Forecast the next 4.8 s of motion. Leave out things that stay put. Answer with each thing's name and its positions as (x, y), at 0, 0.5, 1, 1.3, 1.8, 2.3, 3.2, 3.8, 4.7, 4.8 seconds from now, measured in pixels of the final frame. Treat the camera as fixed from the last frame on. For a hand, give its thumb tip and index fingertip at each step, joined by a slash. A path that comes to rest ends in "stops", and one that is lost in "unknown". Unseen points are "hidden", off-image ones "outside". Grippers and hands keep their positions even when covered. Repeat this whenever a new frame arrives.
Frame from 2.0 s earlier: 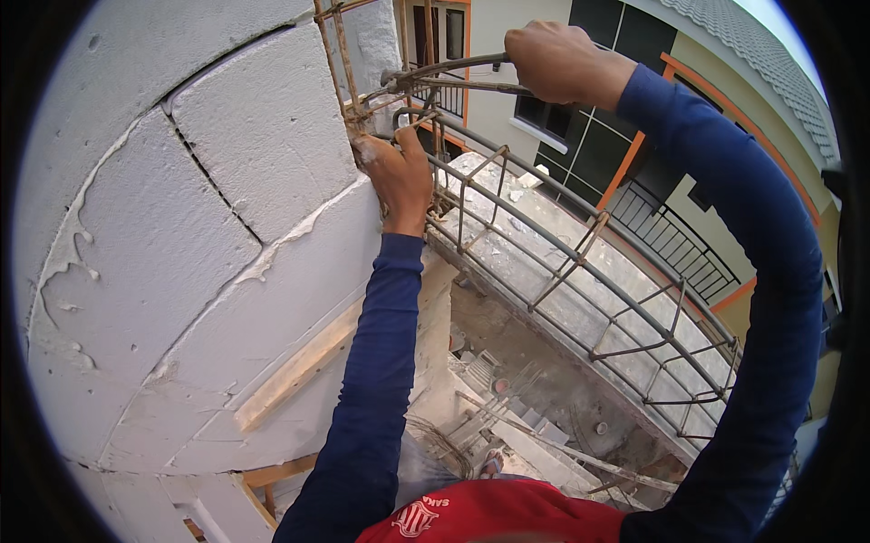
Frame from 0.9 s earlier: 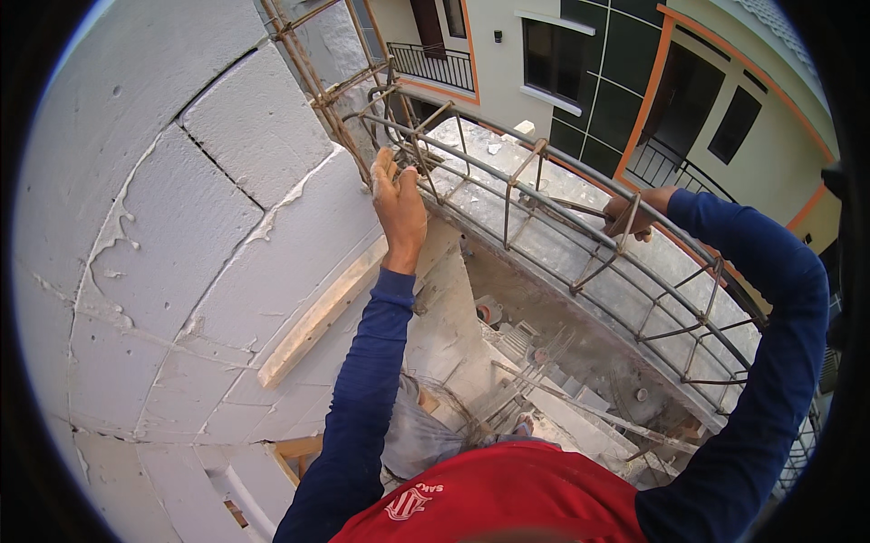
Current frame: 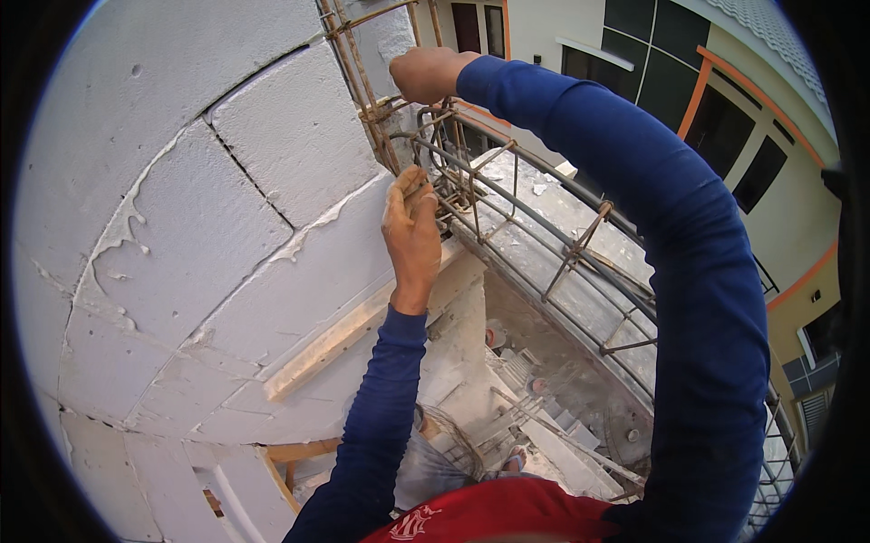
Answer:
coil of tie wire: (451, 434) (451, 434) (451, 434) (451, 434) (451, 434) (460, 480) (470, 481) (471, 481) (485, 473) (486, 475)
thin piece of tie wire: hidden hidden hidden hidden hidden hidden (518, 485) (506, 473) (486, 451) (494, 444)
left hand: (426, 195)/(414, 170) (418, 191)/(413, 166) (402, 187)/(405, 165) (366, 188)/(372, 165) (319, 330)/(323, 303) (441, 493)/(428, 485) (444, 493)/(435, 492) (461, 505)/(459, 491) (494, 420)/(518, 442) (490, 420)/(503, 447)
right hand: (412, 90)/(416, 85) (398, 81)/(398, 74) (435, 74)/(433, 74) (511, 13)/(522, 15) outside (498, 479)/(497, 473) (534, 494)/(537, 491) (714, 517)/(714, 515) (457, 542)/(456, 533) outside/(456, 538)

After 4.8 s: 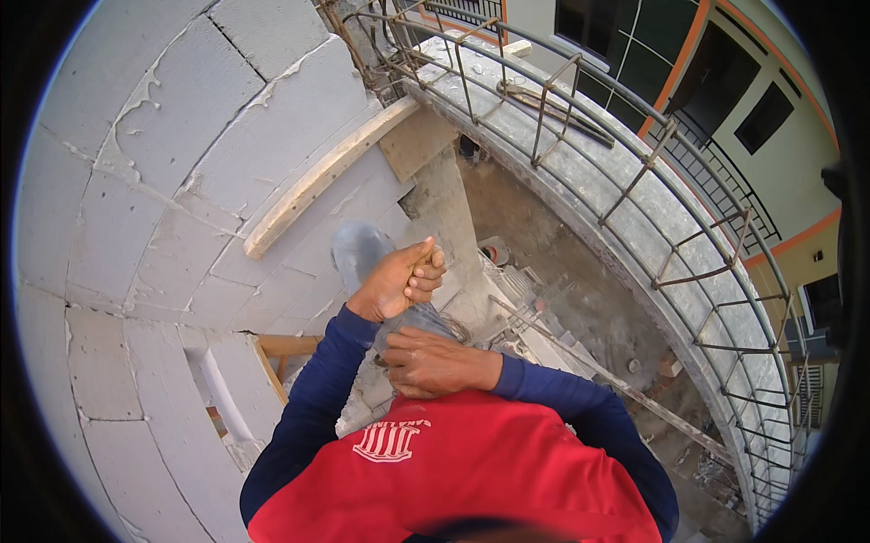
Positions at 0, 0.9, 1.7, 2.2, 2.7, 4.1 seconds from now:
coil of tie wire: (449, 330) (428, 350) stops
thin piece of tie wire: (432, 258) (449, 284) (435, 268) (446, 273) hidden (458, 244)
left hand: (428, 232)/(440, 260) (432, 271)/(438, 309) (430, 267)/(456, 297) (450, 274)/(467, 305) (420, 315)/(413, 330) (411, 234)/(411, 250)
right hand: (399, 389)/(401, 379) (465, 260)/(463, 267) (442, 243)/(437, 248) (439, 256)/(431, 262) (518, 258)/(514, 256) (503, 254)/(501, 260)

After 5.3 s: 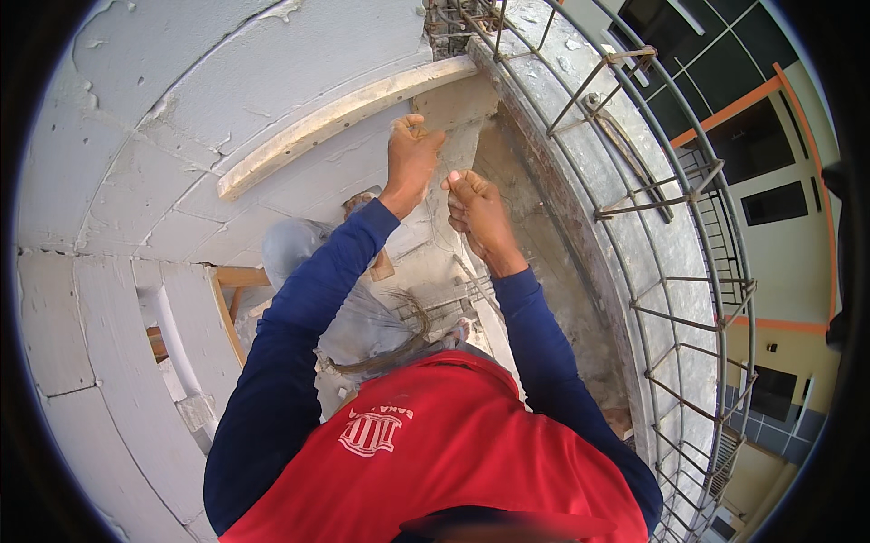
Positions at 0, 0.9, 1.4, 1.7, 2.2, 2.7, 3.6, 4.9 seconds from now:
thin piece of tie wire: (440, 163) (442, 148) (447, 150) (461, 127) (449, 98) (471, 89) (438, 114) (453, 42)
left hand: (440, 136)/(427, 126) (423, 136)/(410, 162) (426, 146)/(412, 169) (435, 137)/(426, 137) (435, 73)/(428, 88) (439, 93)/(452, 94) (440, 66)/(446, 78) (421, 41)/(428, 42)
right hand: (454, 174)/(446, 189) (458, 155)/(470, 166) (473, 145)/(474, 149) (495, 127)/(497, 131) (469, 114)/(461, 116) (496, 101)/(492, 97) (450, 122)/(443, 117) (464, 47)/(466, 41)

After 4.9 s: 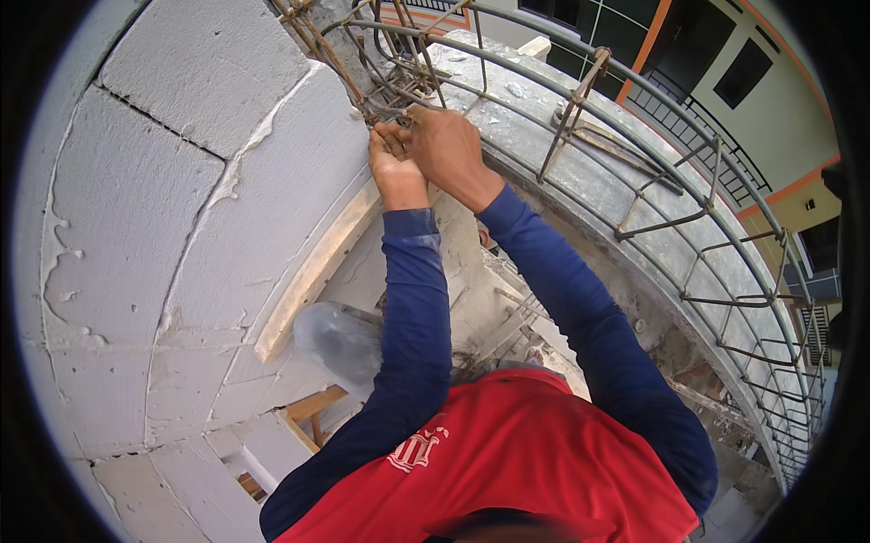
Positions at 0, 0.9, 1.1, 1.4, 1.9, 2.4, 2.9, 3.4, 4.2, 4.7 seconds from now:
left hand: (369, 132)/(376, 129) (368, 125)/(386, 126) (375, 124)/(384, 129) (381, 122)/(387, 130) (376, 126)/(383, 134) (375, 122)/(384, 129) (365, 119)/(386, 131) (370, 120)/(396, 136) (371, 125)/(402, 126) (380, 128)/(405, 129)
right hand: (414, 126)/(411, 117) (420, 133)/(410, 123) (419, 132)/(409, 123) (412, 125)/(404, 112) (413, 147)/(401, 132) (422, 130)/(411, 119) (423, 127)/(412, 117) (421, 123)/(411, 111) stops

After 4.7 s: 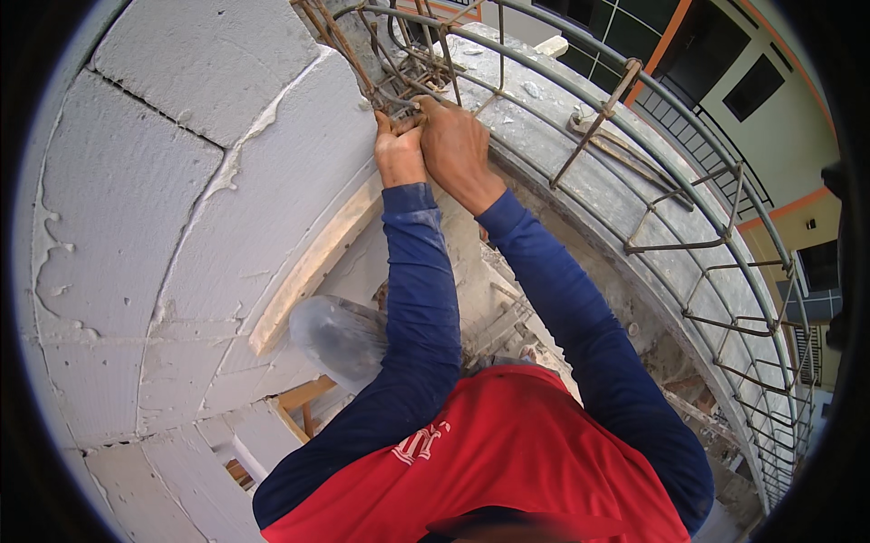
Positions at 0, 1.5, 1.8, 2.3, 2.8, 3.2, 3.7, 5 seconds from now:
metal pincers: (632, 156) (632, 156) (632, 156) (632, 156) (632, 156) hidden hidden (648, 107)
left hand: (388, 118)/(414, 121) (382, 114)/(391, 128) (384, 112)/(395, 120) (391, 117)/(397, 124) (394, 115)/(404, 118) (389, 119)/(401, 112) (384, 117)/(391, 110) (404, 119)/(405, 115)
right hand: (426, 120)/(421, 105) (428, 132)/(411, 119) (430, 129)/(413, 116) (417, 125)/(404, 113) (417, 135)/(405, 121) (419, 154)/(406, 132) (473, 233)/(448, 204) (687, 131)/(698, 126)

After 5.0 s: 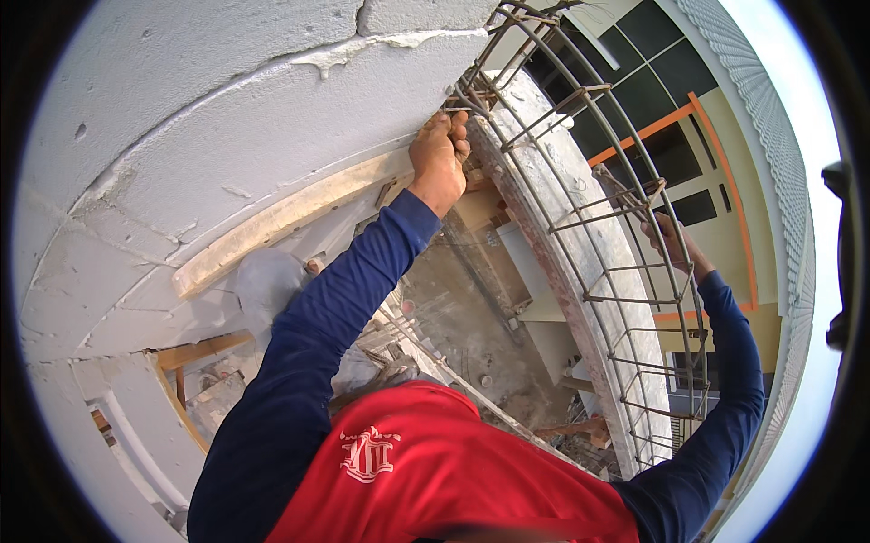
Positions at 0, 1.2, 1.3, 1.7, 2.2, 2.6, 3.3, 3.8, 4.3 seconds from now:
metal pincers: (632, 204) (473, 150) (473, 149) (477, 161) (480, 171) (469, 179) (471, 171) stops
left hand: (440, 116)/(443, 114) (442, 130)/(446, 124) (441, 130)/(446, 124) (460, 113)/(473, 127) (468, 116)/(470, 129) (456, 110)/(458, 132) (468, 116)/(465, 135) (467, 117)/(466, 138) (457, 114)/(466, 137)
right hand: (646, 229)/(653, 229) (482, 192)/(489, 166) (484, 193)/(491, 165) (489, 204)/(494, 185) (474, 205)/(479, 202) (469, 213)/(467, 215) (463, 217)/(469, 218) (478, 208)/(482, 208) (463, 209)/(462, 217)

